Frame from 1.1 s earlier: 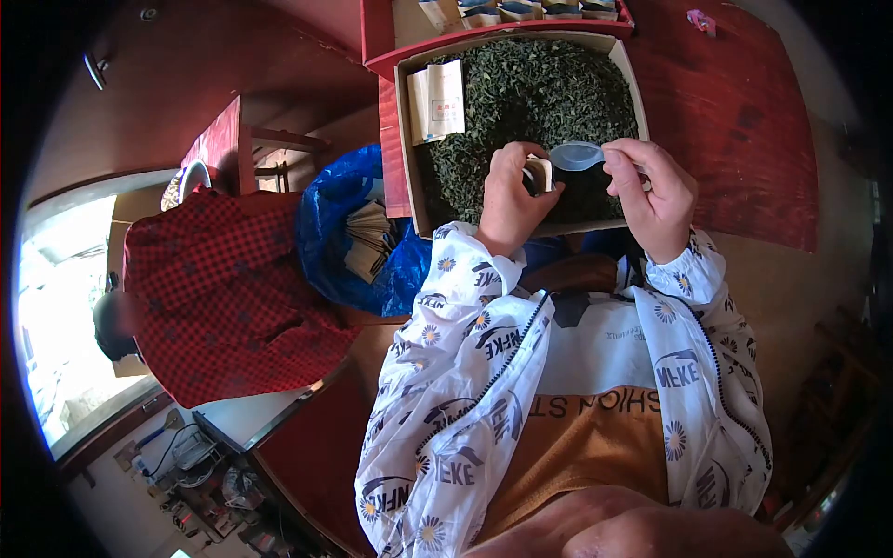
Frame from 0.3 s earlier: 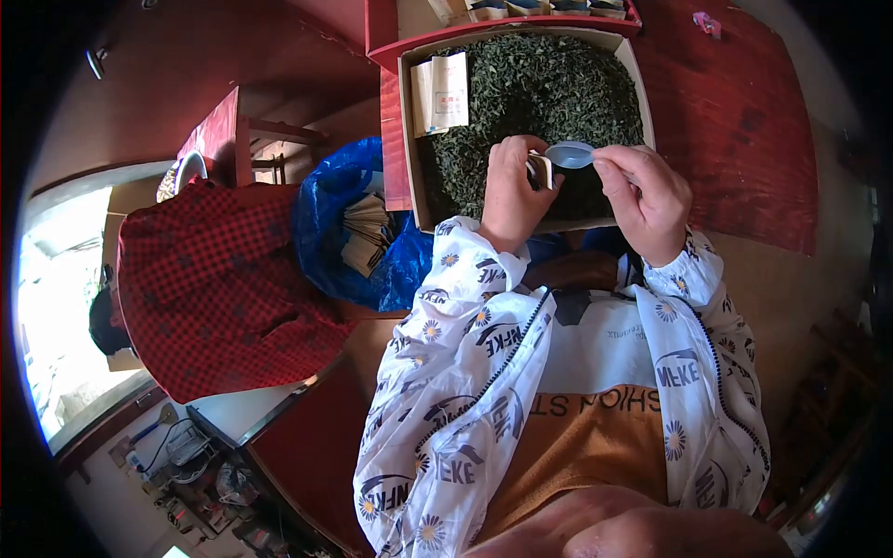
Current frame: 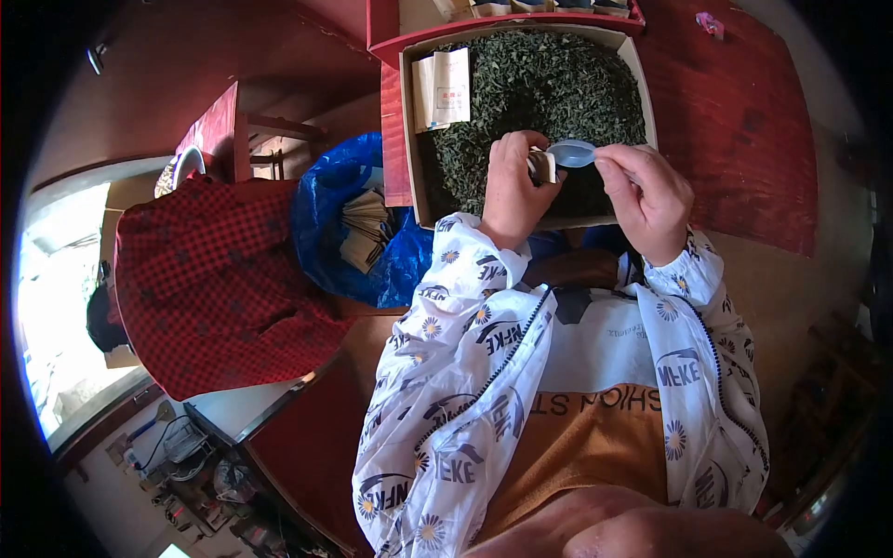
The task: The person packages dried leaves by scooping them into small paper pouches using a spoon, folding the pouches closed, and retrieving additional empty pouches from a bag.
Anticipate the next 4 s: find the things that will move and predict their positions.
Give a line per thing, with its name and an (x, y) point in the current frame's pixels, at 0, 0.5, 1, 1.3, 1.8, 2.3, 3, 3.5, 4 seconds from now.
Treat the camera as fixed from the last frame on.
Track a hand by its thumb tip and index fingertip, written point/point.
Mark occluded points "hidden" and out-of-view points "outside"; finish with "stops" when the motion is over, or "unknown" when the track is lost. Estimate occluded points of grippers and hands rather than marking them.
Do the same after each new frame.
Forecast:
clear plastic spoon: (578, 153) (567, 157) (575, 174) (579, 184) (586, 202) hidden hidden hidden hidden
small paper pouch: (543, 167) (536, 159) (536, 154) (547, 145) (557, 140) (558, 137) (557, 148) (554, 156) (532, 137)
left hand: (558, 177)/(542, 147) (559, 173)/(530, 126) (553, 168)/(527, 130) (551, 166)/(526, 130) (523, 148)/(541, 157) (544, 167)/(527, 156) (561, 166)/(561, 159) (549, 161)/(547, 159) (559, 173)/(557, 164)
right hand: (599, 163)/(603, 150) (596, 160)/(595, 149) (560, 157)/(560, 138) (564, 138)/(568, 141) (547, 182)/(544, 116) (570, 147)/(553, 121) (567, 156)/(548, 127) (558, 165)/(546, 136) (571, 152)/(560, 138)

